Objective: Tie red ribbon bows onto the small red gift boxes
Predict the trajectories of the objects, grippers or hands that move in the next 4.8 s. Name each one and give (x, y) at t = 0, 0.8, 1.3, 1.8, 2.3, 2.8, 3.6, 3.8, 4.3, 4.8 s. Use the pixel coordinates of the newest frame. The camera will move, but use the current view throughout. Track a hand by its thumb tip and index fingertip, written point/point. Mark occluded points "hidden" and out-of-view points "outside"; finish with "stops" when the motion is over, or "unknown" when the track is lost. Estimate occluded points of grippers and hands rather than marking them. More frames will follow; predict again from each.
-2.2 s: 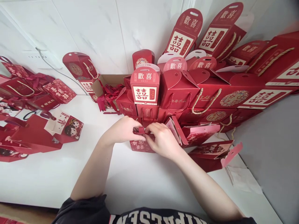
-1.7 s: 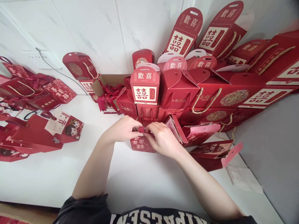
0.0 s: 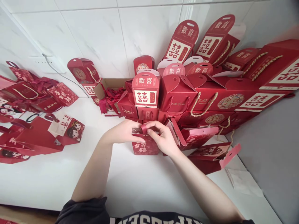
small red floral gift box: (145, 143) (97, 140) (65, 118) (44, 104) (50, 106) stops
red ribbon strap: hidden hidden hidden hidden hidden (105, 103) (117, 99) (157, 129) (170, 138) (144, 121)
left hand: (145, 141)/(139, 138) (98, 124)/(88, 130) unknown
right hand: (148, 130)/(145, 129) (153, 131)/(148, 131) (156, 132)/(150, 132) (180, 134)/(172, 131) (207, 142)/(195, 140) (200, 140)/(190, 136) (181, 142)/(175, 135) (172, 146)/(175, 131) (180, 145)/(178, 145) (176, 140)/(168, 140)

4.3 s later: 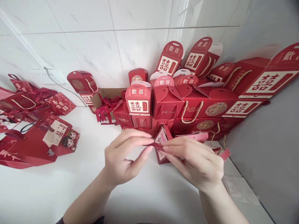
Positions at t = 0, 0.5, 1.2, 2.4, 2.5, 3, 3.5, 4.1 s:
small red gift box with pink picture panel: (163, 143) (163, 143) (163, 143) (163, 143) (163, 143) (163, 143) (163, 143) (168, 147)
red ribbon strap: (158, 146) (135, 130) (142, 160) (134, 152) (136, 153) (136, 152) (137, 131) (180, 132)
left hand: (145, 146)/(151, 147) (149, 138)/(154, 141) (147, 142)/(156, 135) (149, 140)/(154, 133) (148, 139)/(153, 132) (148, 138)/(153, 135) (152, 139)/(157, 145) (159, 142)/(173, 137)
right hand: (167, 152)/(164, 152) (164, 148)/(156, 148) (153, 144)/(157, 142) (158, 144)/(153, 139) (156, 145)/(152, 138) (158, 141)/(154, 141) (164, 148)/(152, 144) (207, 137)/(211, 133)

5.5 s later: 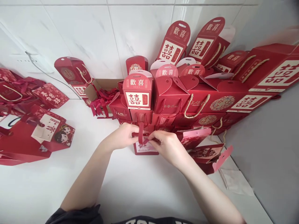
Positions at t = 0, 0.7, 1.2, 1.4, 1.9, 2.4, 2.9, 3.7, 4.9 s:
small red gift box with pink picture panel: (146, 144) (145, 144) (145, 145) (144, 145) (146, 154) (150, 169) (148, 167) (144, 164) (144, 144)
red ribbon strap: (141, 133) (143, 133) (144, 132) (148, 129) (148, 131) (140, 139) (137, 145) (138, 142) (145, 128)
right hand: (151, 141)/(150, 142) (151, 142)/(149, 142) (152, 140)/(150, 141) (151, 138)/(152, 139) (154, 135)/(152, 127) (149, 143)/(144, 146) (151, 146)/(143, 148) (146, 149)/(146, 149) (152, 133)/(151, 131)

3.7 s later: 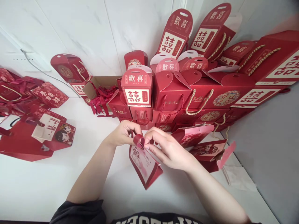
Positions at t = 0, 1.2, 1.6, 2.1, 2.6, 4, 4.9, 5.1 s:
small red gift box with pink picture panel: (145, 163) (145, 142) stops
red ribbon strap: (138, 140) (145, 126) (147, 129) (146, 127) (147, 129) (145, 129) (147, 126) (147, 126)
left hand: (142, 145)/(137, 142) (142, 131)/(133, 135) (143, 134)/(135, 138) (143, 134)/(134, 138) (143, 135)/(135, 139) (142, 135)/(136, 137) (144, 135)/(138, 137) (145, 134)/(139, 137)
right hand: (147, 147)/(146, 147) (153, 131)/(152, 129) (148, 136)/(149, 134) (149, 131)/(148, 134) (149, 136)/(148, 134) (149, 134)/(150, 135) stops

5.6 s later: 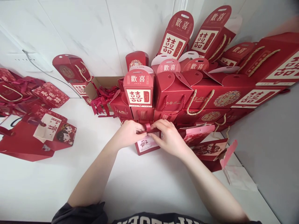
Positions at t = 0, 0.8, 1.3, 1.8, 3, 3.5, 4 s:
small red gift box with pink picture panel: (147, 143) (147, 143) (147, 143) (146, 144) (145, 145) (73, 129) (68, 129)
red ribbon strap: (148, 128) (148, 127) (148, 128) (148, 129) (143, 131) (50, 119) hidden
left hand: (145, 134)/(137, 137) (146, 133)/(137, 136) (146, 133)/(138, 137) (150, 138)/(143, 138) (144, 139)/(132, 141) (67, 123)/(58, 130) (67, 131)/(48, 134)
right hand: (151, 134)/(151, 131) (152, 131)/(152, 132) (152, 133)/(152, 134) (152, 134)/(154, 137) (156, 134)/(155, 139) (154, 138)/(153, 141) (154, 137)/(153, 141)

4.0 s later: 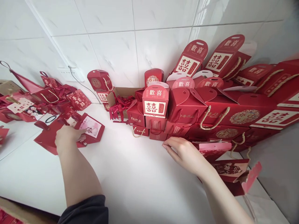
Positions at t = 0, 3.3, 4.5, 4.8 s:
small red gift box with pink picture panel: (91, 128) (82, 122) stops
red ribbon piece: hidden hidden (120, 87) (120, 100)
right hand: (167, 146)/(166, 150) (201, 141)/(196, 138) (201, 146)/(195, 143) (204, 148)/(196, 146)

